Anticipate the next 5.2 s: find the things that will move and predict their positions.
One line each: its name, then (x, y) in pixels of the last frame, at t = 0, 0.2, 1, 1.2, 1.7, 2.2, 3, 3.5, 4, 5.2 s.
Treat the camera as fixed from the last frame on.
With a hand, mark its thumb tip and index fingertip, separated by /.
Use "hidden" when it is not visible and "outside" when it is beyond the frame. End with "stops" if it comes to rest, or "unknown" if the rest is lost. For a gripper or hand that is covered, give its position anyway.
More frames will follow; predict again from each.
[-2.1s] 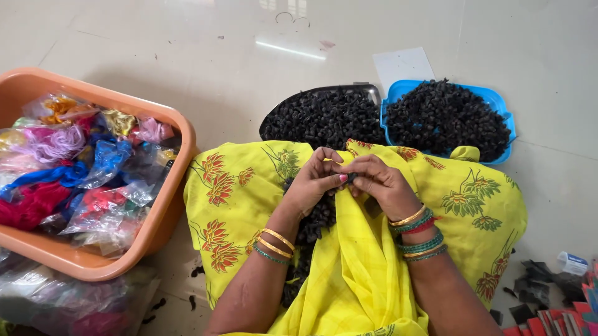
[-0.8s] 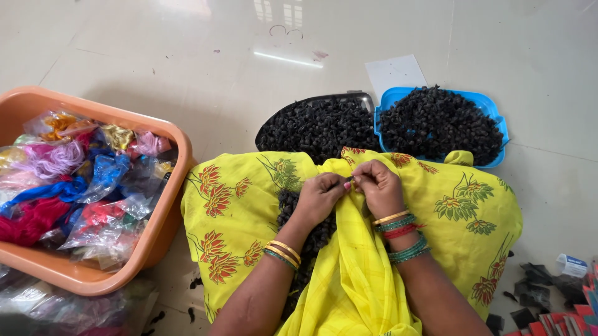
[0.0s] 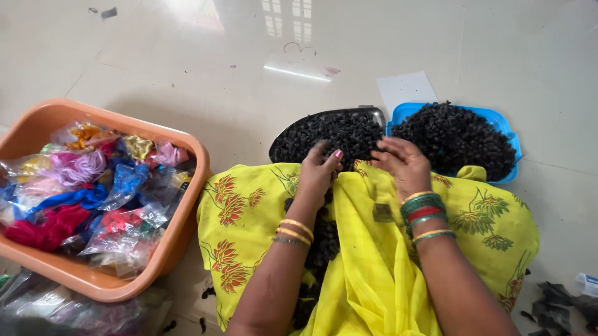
small folded black fabric piece: (337, 163) (331, 173) (347, 180) (344, 181) (342, 186) (346, 180) (339, 178) (339, 184) (339, 186) (339, 179)
left hand: (339, 152)/(329, 146) (329, 151)/(315, 144) (348, 182)/(338, 153) (345, 183)/(337, 151) (340, 195)/(338, 190) (344, 181)/(343, 183) (338, 182)/(334, 167) (340, 187)/(335, 168) (338, 181)/(323, 169) (335, 180)/(328, 158)
right hand: (384, 153)/(387, 145) (384, 161)/(379, 149) (355, 179)/(352, 174) (349, 188)/(346, 178) (350, 189)/(347, 187) (354, 183)/(351, 179) (347, 179)/(342, 163) (345, 187)/(343, 182) (347, 189)/(348, 187) (344, 186)/(340, 165)

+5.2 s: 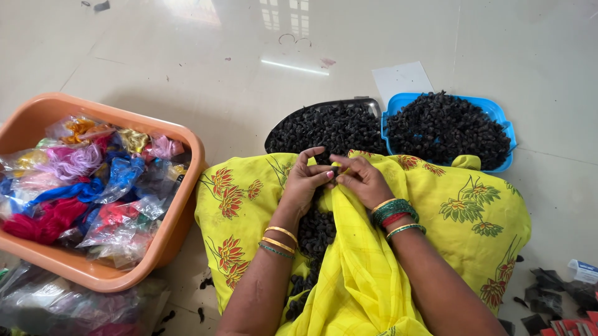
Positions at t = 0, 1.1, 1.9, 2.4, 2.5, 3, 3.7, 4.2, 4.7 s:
small folded black fabric piece: (335, 171) (324, 167) (329, 166) (334, 171) (336, 172) (336, 178) (321, 174) (333, 169) (334, 171)
left hand: (330, 171)/(323, 150) (323, 162)/(325, 163) (324, 162)/(325, 159) (334, 173)/(331, 166) (336, 176)/(335, 171) (335, 174)/(332, 172) (306, 154)/(314, 139) (325, 162)/(326, 148) (337, 175)/(332, 171)
right hand: (340, 178)/(335, 156) (345, 182)/(343, 180) (335, 174)/(332, 157) (339, 176)/(338, 171) (341, 174)/(339, 171) (344, 180)/(344, 177) (345, 167)/(340, 150) (337, 173)/(335, 169) (341, 169)/(339, 169)

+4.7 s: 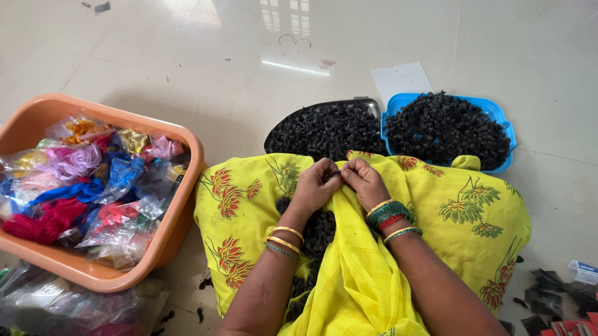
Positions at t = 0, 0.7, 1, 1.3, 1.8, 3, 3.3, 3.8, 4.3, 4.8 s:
small folded black fabric piece: (336, 174) (322, 165) (327, 165) (330, 165) (331, 168) (330, 166) (332, 170) (330, 169) (322, 165) (338, 174)
left hand: (340, 178)/(335, 174) (324, 163)/(318, 164) (319, 164)/(321, 161) (325, 166)/(323, 159) (330, 170)/(327, 167) (326, 166)/(322, 152) (331, 173)/(331, 161) (329, 170)/(329, 167) (318, 161)/(320, 158) (335, 177)/(333, 167)
right hand: (344, 172)/(342, 172) (366, 161)/(364, 164) (353, 141)/(349, 127) (335, 170)/(328, 157) (336, 173)/(337, 172) (333, 174)/(327, 158) (336, 173)/(339, 160) (335, 175)/(336, 174) (350, 164)/(347, 147) (343, 179)/(341, 175)

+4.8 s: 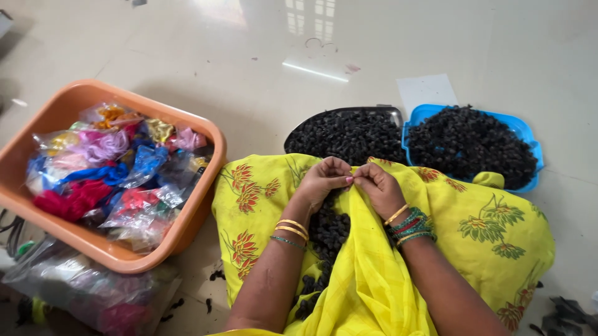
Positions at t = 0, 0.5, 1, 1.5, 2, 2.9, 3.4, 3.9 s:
small folded black fabric piece: (351, 176) (343, 174) (324, 159) (349, 175) (346, 175) (349, 176) stops
left hand: (349, 179)/(346, 169) (342, 173)/(340, 166) (319, 154)/(314, 146) (345, 174)/(341, 154) (344, 173)/(343, 172) (343, 172)/(337, 169) (347, 176)/(343, 173) (349, 174)/(344, 174)
right hand: (356, 181)/(354, 177) (351, 181)/(348, 177) (357, 193)/(352, 192) (347, 186)/(344, 172) (353, 183)/(353, 179) (368, 171)/(371, 147) (350, 183)/(349, 175) (351, 183)/(349, 173)

